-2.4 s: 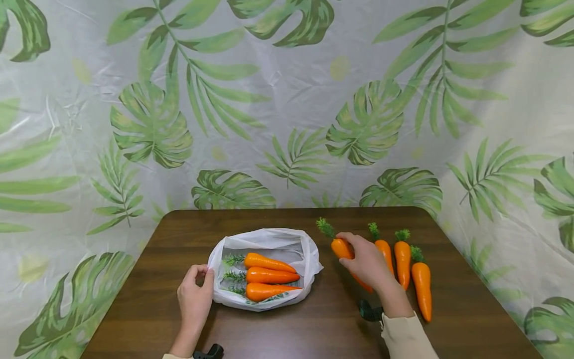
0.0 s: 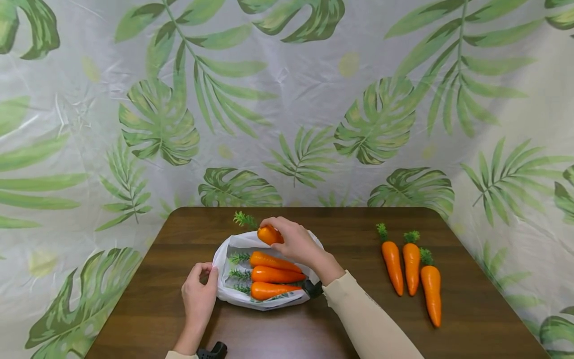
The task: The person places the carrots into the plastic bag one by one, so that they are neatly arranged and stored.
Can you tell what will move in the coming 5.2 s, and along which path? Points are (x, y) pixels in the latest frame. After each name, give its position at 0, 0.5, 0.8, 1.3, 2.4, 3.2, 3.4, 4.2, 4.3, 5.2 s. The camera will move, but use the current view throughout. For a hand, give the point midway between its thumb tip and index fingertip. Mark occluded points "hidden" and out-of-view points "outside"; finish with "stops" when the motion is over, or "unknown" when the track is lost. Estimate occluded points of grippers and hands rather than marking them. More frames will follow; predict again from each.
orange carrot with green top: (274, 238) (274, 249) (274, 249) (275, 251) (282, 253) stops
right hand: (270, 237) (273, 246) (275, 247) (272, 246) (283, 236) (316, 228) (326, 229) (372, 241) (377, 242) (384, 250)

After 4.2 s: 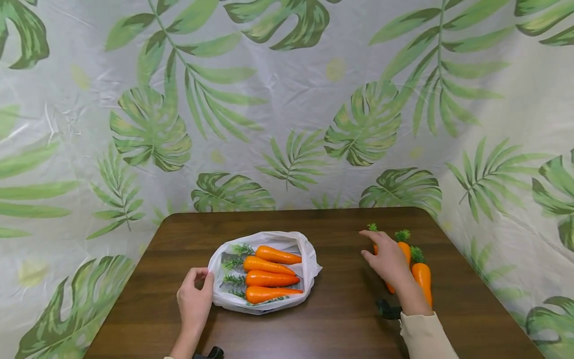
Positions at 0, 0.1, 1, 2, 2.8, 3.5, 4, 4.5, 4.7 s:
orange carrot with green top: (382, 262) (382, 262) (379, 262) (374, 269) (372, 265) (364, 257) (349, 252) (329, 245) (321, 242)
right hand: (363, 240) (368, 241) (376, 249) (369, 258) (370, 253) (361, 244) (347, 239) (327, 234) (320, 232)

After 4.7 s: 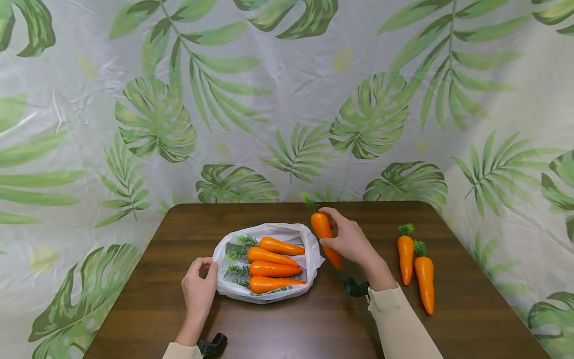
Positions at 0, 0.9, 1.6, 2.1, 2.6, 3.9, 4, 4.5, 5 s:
orange carrot with green top: (325, 235) (287, 230) (279, 245) stops
right hand: (323, 225) (286, 224) (282, 241) (283, 242) (288, 238) (347, 224) (351, 224) (376, 231) (393, 234)

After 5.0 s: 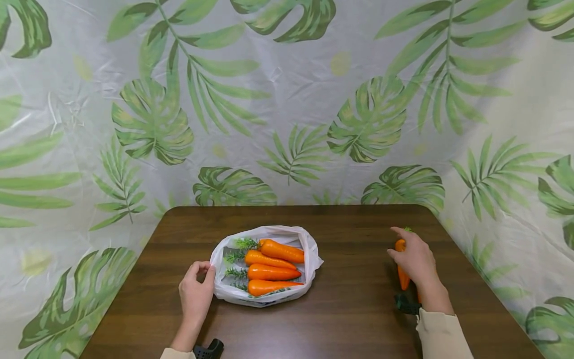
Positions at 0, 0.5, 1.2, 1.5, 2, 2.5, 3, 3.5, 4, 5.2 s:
orange carrot with green top: (403, 262) (402, 261) (394, 261) (392, 262) (390, 261) (383, 254) (371, 247) (361, 241) (344, 241) (297, 234)
right hand: (391, 238) (397, 240) (390, 246) (389, 248) (387, 246) (380, 238) (369, 232) (359, 227) (340, 226) (295, 228)

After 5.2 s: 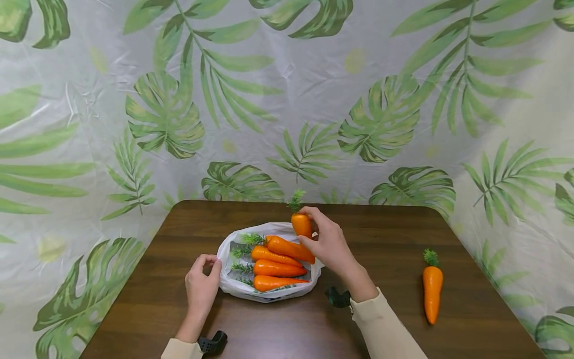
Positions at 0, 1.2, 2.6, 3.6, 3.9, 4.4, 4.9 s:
orange carrot with green top: (305, 232) (285, 256) (288, 260) stops
right hand: (303, 226) (284, 255) (298, 244) (349, 235) (370, 237) (401, 246) (421, 257)

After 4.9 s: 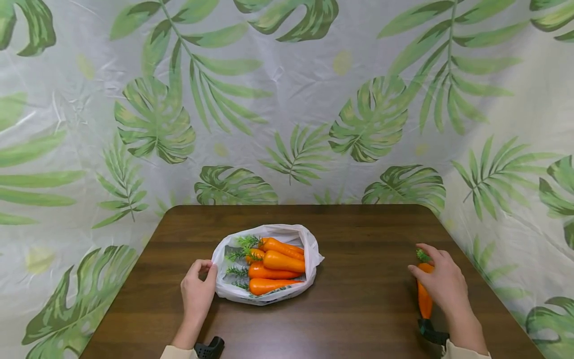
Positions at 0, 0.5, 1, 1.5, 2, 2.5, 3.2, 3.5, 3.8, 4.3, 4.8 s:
orange carrot with green top: (425, 289) (425, 288) (422, 286) (420, 287) (412, 281) (403, 273) (384, 262) (373, 258) (360, 253) (335, 249) (317, 246)
right hand: (413, 254) (418, 264) (416, 266) (415, 265) (407, 260) (399, 252) (381, 241) (370, 238) (358, 235) (335, 234) (316, 235)

